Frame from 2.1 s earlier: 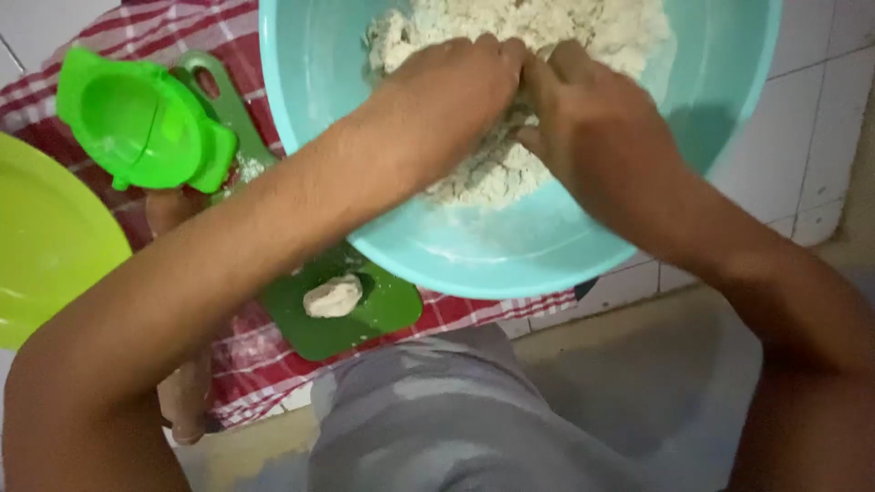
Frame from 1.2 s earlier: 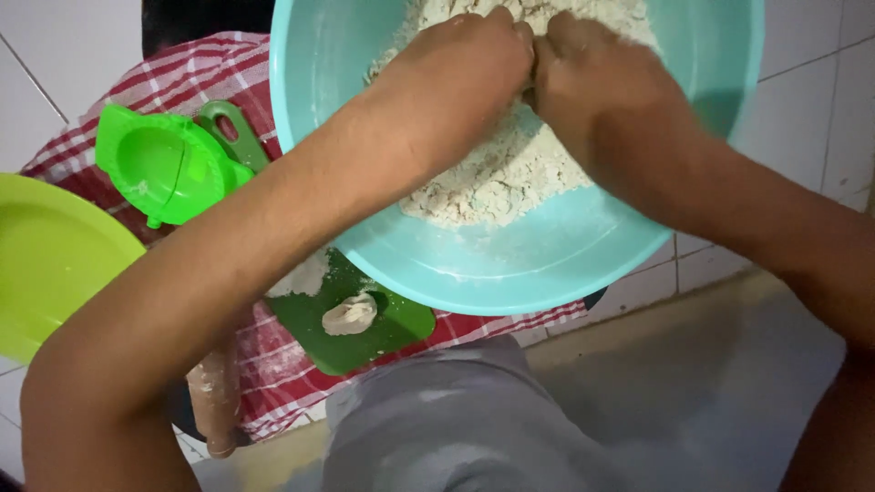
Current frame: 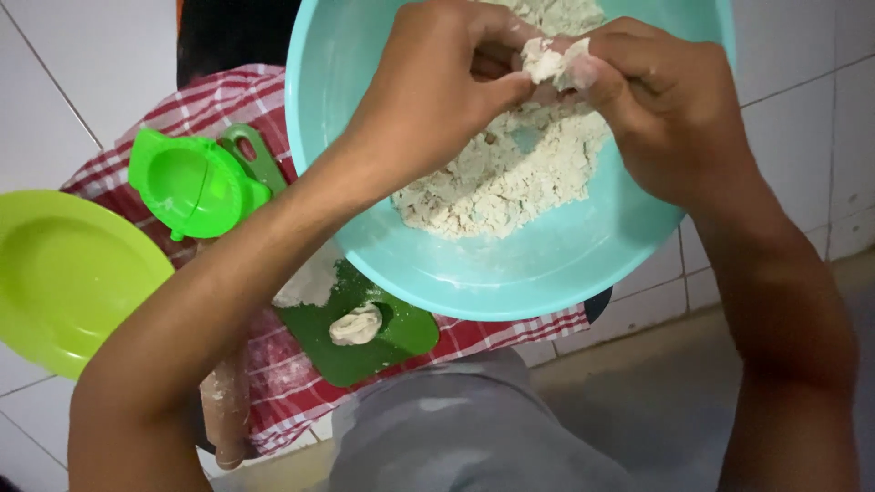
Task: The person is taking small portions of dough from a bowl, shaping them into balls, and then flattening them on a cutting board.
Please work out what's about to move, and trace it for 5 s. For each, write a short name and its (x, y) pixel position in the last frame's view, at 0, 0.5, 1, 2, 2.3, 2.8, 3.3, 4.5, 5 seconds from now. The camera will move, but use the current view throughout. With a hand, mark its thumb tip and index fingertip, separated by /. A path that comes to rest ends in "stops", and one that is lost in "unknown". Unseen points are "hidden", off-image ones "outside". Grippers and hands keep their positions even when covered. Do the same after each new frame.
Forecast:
smooth dough lump: (355, 325) (355, 325) (355, 325) (355, 325) (355, 325) (403, 226) (396, 212) (383, 207) (380, 195)
small crumbly dough piece: (555, 63) (564, 76) (545, 89) (381, 378) hidden hidden hidden hidden hidden
left hand: (527, 84)/(548, 49) (577, 147)/(543, 65) (542, 120)/(539, 85) (291, 380)/(283, 364) (333, 422)/(338, 409) (342, 435)/(315, 410) (338, 457)/(317, 402) (342, 452)/(337, 422) (312, 446)/(318, 408)
right hand: (579, 70)/(566, 69) (588, 106)/(569, 63) (573, 117)/(543, 85) (420, 389)/(379, 369) (372, 404)/(351, 388) (374, 396)/(357, 389) (375, 408)/(367, 410) (363, 434)/(346, 392) (377, 378)/(359, 346)

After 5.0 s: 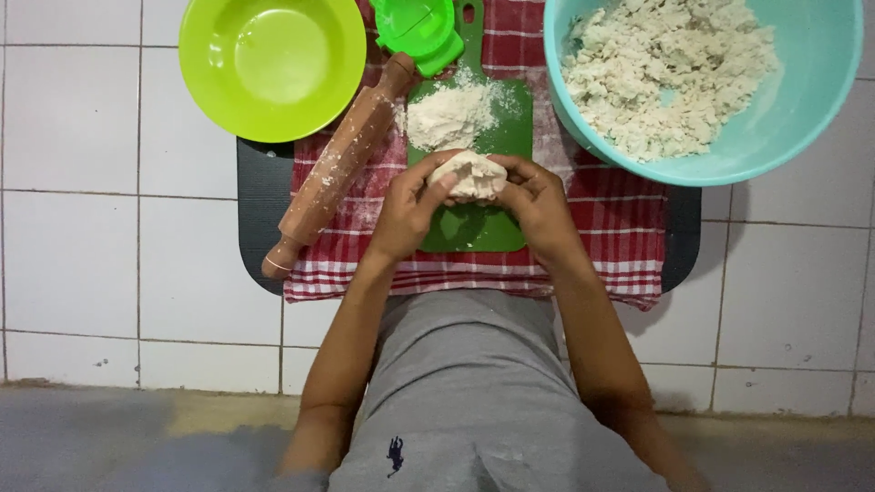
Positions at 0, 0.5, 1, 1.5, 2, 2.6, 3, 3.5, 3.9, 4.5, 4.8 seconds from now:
smooth dough lump: (469, 176) (471, 183) (474, 163) (486, 164) (479, 169) (486, 163) (488, 168) (479, 168) (466, 167) (477, 164) (485, 165)
left hand: (452, 176)/(466, 159) (462, 184)/(475, 165) (467, 187)/(452, 141) (494, 200)/(478, 140) (491, 189)/(484, 153) (472, 175)/(469, 131) (482, 180)/(487, 153) (481, 178)/(477, 161) (488, 182)/(470, 159) (471, 175)/(474, 155) (490, 199)/(483, 148)
right hand: (495, 188)/(492, 163) (482, 183)/(495, 172) (505, 180)/(502, 145) (483, 184)/(498, 142) (489, 184)/(486, 161) (475, 196)/(507, 128) (501, 175)/(497, 163) (503, 170)/(493, 163) (486, 194)/(483, 165) (476, 192)/(491, 156) (502, 179)/(503, 162)

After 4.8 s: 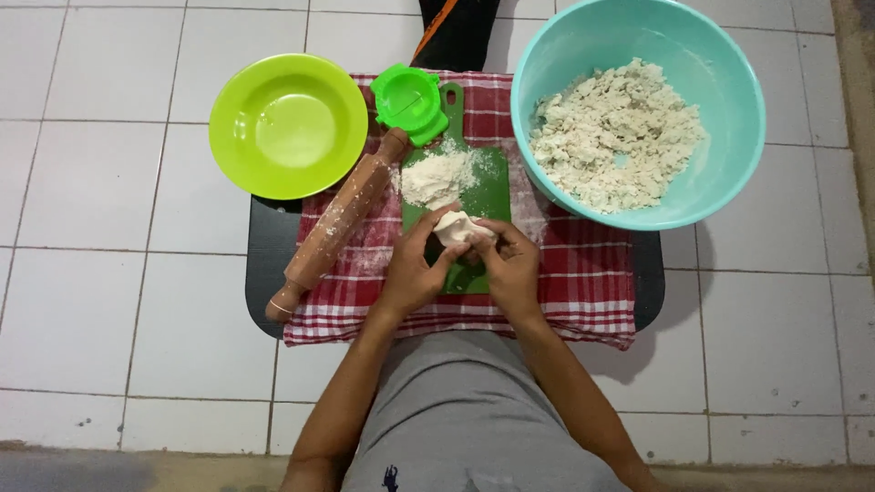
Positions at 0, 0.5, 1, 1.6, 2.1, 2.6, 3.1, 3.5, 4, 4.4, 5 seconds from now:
smooth dough lump: (461, 228) (465, 229) (449, 221) (478, 226) (464, 223) (466, 227) (457, 229) (452, 229) (452, 224) (442, 219) (452, 233)
left hand: (465, 249)/(458, 208) (445, 232)/(462, 223) (453, 231)/(437, 190) (467, 255)/(427, 190) (462, 232)/(456, 188) (479, 249)/(465, 197) (457, 233)/(458, 199) (451, 228)/(457, 201) (448, 215)/(455, 197) (429, 209)/(445, 191) (487, 258)/(440, 179)
right hand: (475, 235)/(475, 221) (471, 237)/(488, 206) (471, 234)/(479, 198) (471, 224)/(470, 205) (482, 219)/(462, 212) (479, 223)/(472, 216) (462, 240)/(462, 218) (461, 241)/(458, 212) (487, 231)/(473, 200) (462, 241)/(462, 211) (457, 252)/(465, 201)

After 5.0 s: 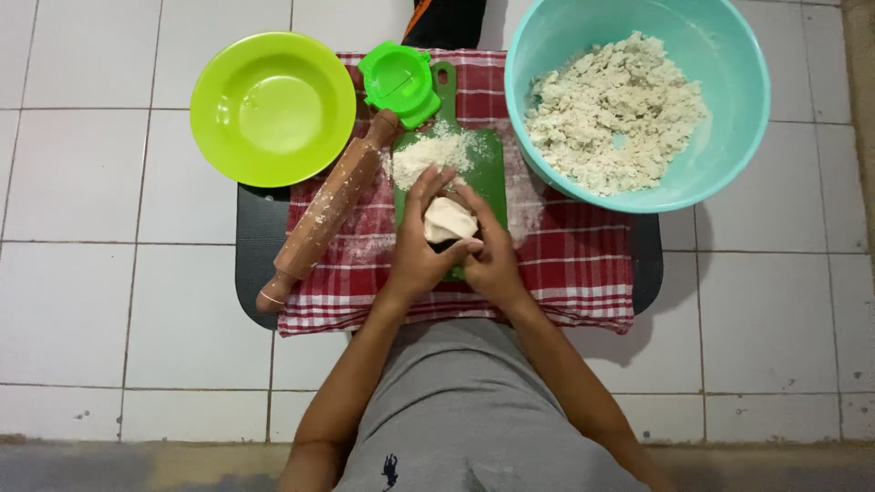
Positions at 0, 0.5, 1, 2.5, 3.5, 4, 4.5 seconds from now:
smooth dough lump: (448, 220) (429, 211) (484, 232) (485, 250) (439, 237) (484, 241) (473, 215)
left hand: (485, 245)/(435, 164) (439, 202)/(440, 202) (465, 251)/(476, 229) (466, 229)/(474, 196) (428, 224)/(441, 241) (497, 265)/(498, 209) (498, 231)/(489, 179)
right hand: (454, 239)/(462, 186) (478, 217)/(469, 184) (499, 184)/(485, 215) (512, 192)/(489, 244) (487, 219)/(463, 201) (509, 191)/(480, 213) (529, 212)/(482, 203)

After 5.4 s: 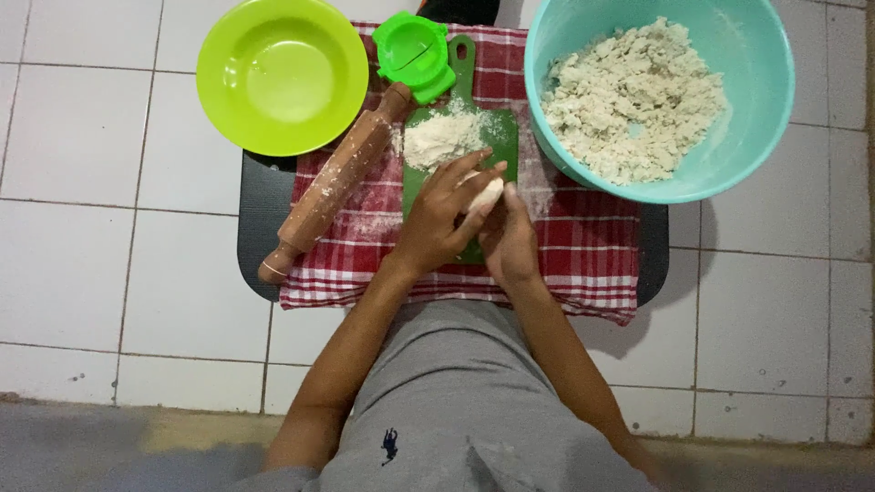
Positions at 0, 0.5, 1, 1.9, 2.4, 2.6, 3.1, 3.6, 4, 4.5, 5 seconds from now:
smooth dough lump: (484, 197) (486, 202) (475, 197) (478, 204) (489, 199) (495, 199) (491, 199) (469, 199) (474, 202) (451, 195) (483, 203)
left hand: (487, 202)/(504, 166) (502, 219)/(505, 168) (477, 188)/(487, 179) (493, 216)/(496, 189) (487, 203)/(503, 184) (482, 199)/(506, 176) (499, 220)/(504, 169) (460, 190)/(481, 176) (493, 209)/(494, 173) (456, 174)/(468, 167) (511, 234)/(498, 167)
right hand: (517, 194)/(487, 183) (492, 198)/(486, 198) (517, 192)/(480, 185) (509, 198)/(481, 196) (514, 193)/(481, 204) (506, 196)/(487, 196) (489, 206)/(488, 198) (494, 203)/(477, 190) (473, 210)/(473, 200) (469, 226)/(462, 196) (493, 207)/(488, 196)

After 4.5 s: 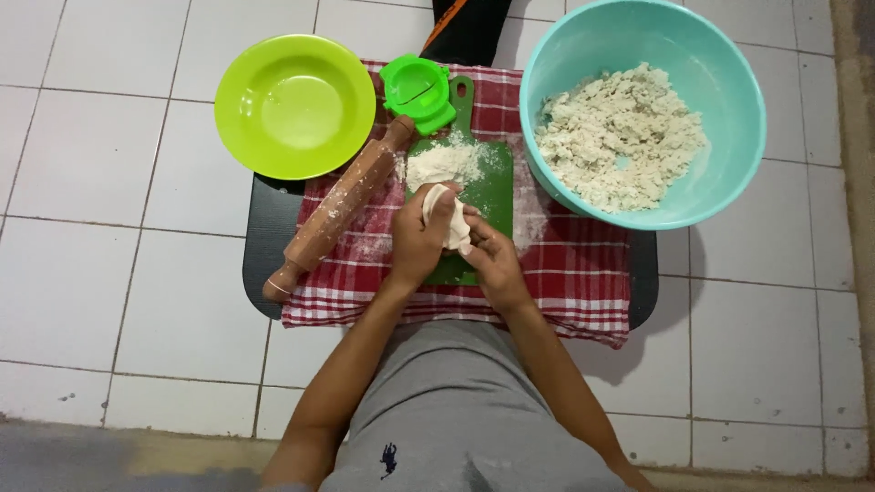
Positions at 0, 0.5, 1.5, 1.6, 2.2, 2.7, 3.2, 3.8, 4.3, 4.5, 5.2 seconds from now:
smooth dough lump: (446, 216) (475, 224) (463, 221) (461, 219) (459, 218) (444, 215) (470, 228) (461, 210) (445, 215) (452, 215) (461, 215)
left hand: (450, 195)/(461, 189) (502, 252)/(489, 190) (464, 218)/(472, 214) (466, 213)/(476, 215) (480, 216)/(487, 190) (438, 198)/(464, 184) (485, 226)/(494, 201) (483, 235)/(469, 175) (443, 192)/(462, 188) (445, 195)/(468, 188) (478, 213)/(479, 196)
right hand: (463, 245)/(456, 217) (486, 228)/(481, 217) (486, 225)/(472, 212) (495, 217)/(470, 203) (455, 242)/(463, 226) (454, 248)/(461, 224) (475, 227)/(466, 224) (483, 236)/(465, 215) (479, 233)/(456, 216) (477, 231)/(461, 212) (503, 212)/(467, 210)

